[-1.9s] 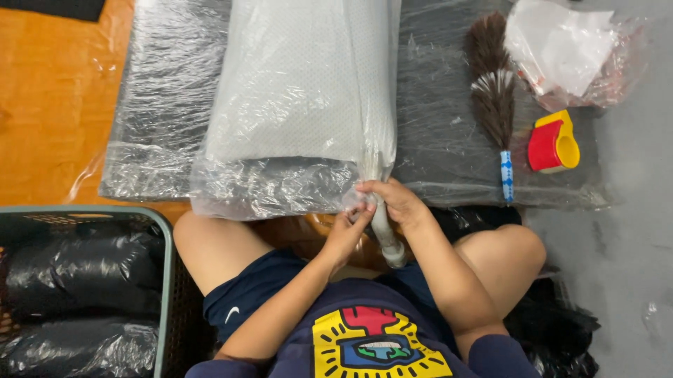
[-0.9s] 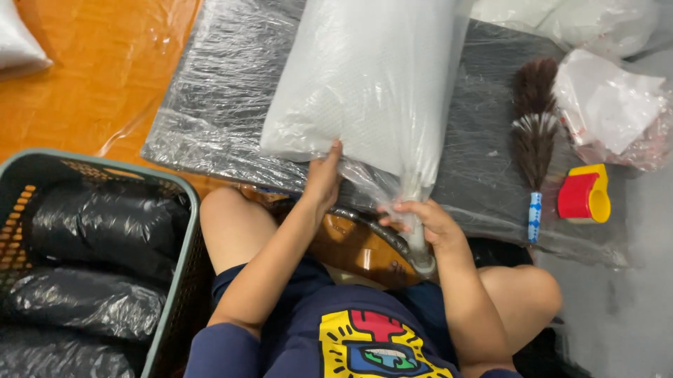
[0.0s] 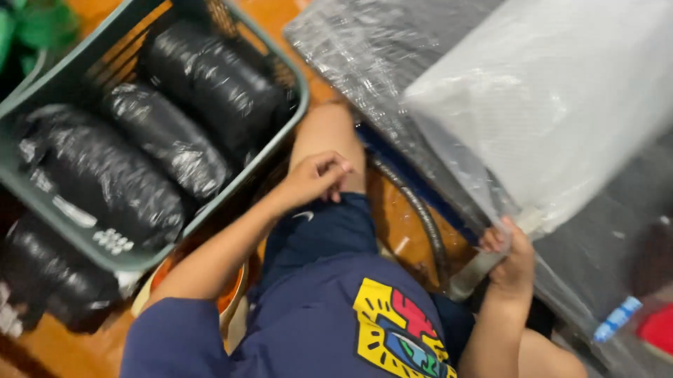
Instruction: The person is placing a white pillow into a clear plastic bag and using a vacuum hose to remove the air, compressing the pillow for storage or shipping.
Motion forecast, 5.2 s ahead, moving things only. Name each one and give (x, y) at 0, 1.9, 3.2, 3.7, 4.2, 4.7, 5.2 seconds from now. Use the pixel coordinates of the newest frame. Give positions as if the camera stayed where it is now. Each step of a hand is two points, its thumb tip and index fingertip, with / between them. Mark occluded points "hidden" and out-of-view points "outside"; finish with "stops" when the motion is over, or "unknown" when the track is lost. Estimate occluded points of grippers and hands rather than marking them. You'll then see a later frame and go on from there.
white pillow in clear plastic bag: (547, 105) (538, 92) (574, 111) (577, 98) (569, 96) (564, 98) (557, 95)
vacuum hose with gray nozzle: (484, 262) (475, 251) (478, 262) (483, 263) (480, 263) (478, 262) (472, 259)
right hand: (508, 219)/(506, 238) (492, 213)/(494, 218) (486, 223)/(487, 231) (486, 227)/(488, 235) (483, 226)/(487, 233) (482, 224)/(485, 230) (478, 228)/(474, 220)

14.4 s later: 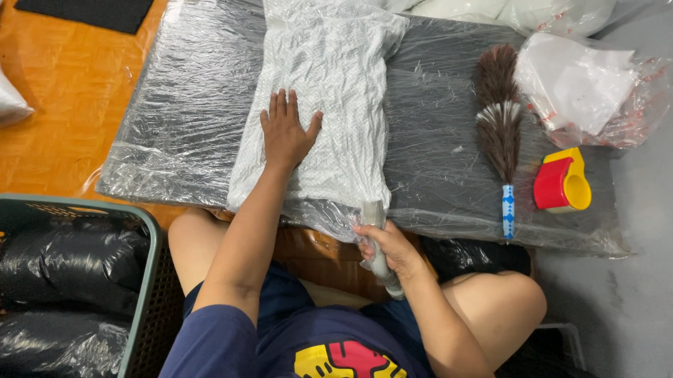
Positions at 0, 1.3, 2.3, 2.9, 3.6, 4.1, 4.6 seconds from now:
white pillow in clear plastic bag: (324, 106) (322, 103) (307, 109) (318, 104) (327, 101) stops
left hand: (321, 115)/(292, 94) (321, 114)/(292, 97) (314, 121)/(290, 103) (319, 116)/(293, 101) (364, 63)/(342, 34) (374, 57)/(343, 57) (377, 61)/(377, 48)

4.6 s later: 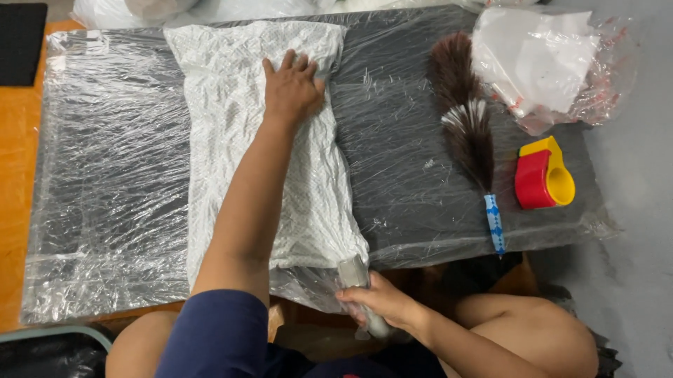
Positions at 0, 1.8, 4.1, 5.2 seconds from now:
white pillow in clear plastic bag: (268, 147) (285, 149) (276, 149) (278, 163)
right hand: (340, 296)/(347, 303) (352, 304)/(348, 303) (339, 307)/(340, 307) (346, 283)/(353, 279)

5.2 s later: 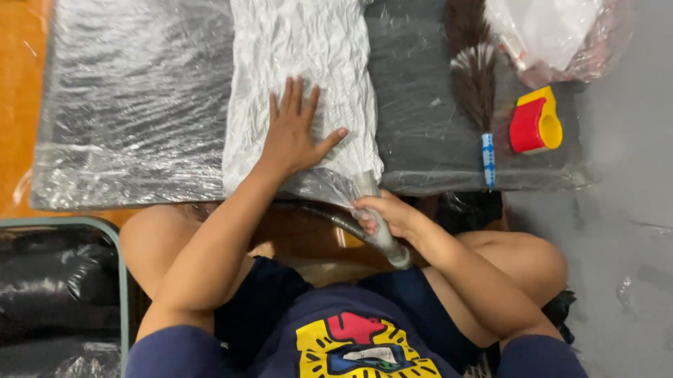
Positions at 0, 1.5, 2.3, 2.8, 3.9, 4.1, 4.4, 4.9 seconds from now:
right hand: (354, 204)/(360, 204) (355, 213)/(355, 216) (351, 210)/(357, 215) (351, 210)/(356, 214) stops

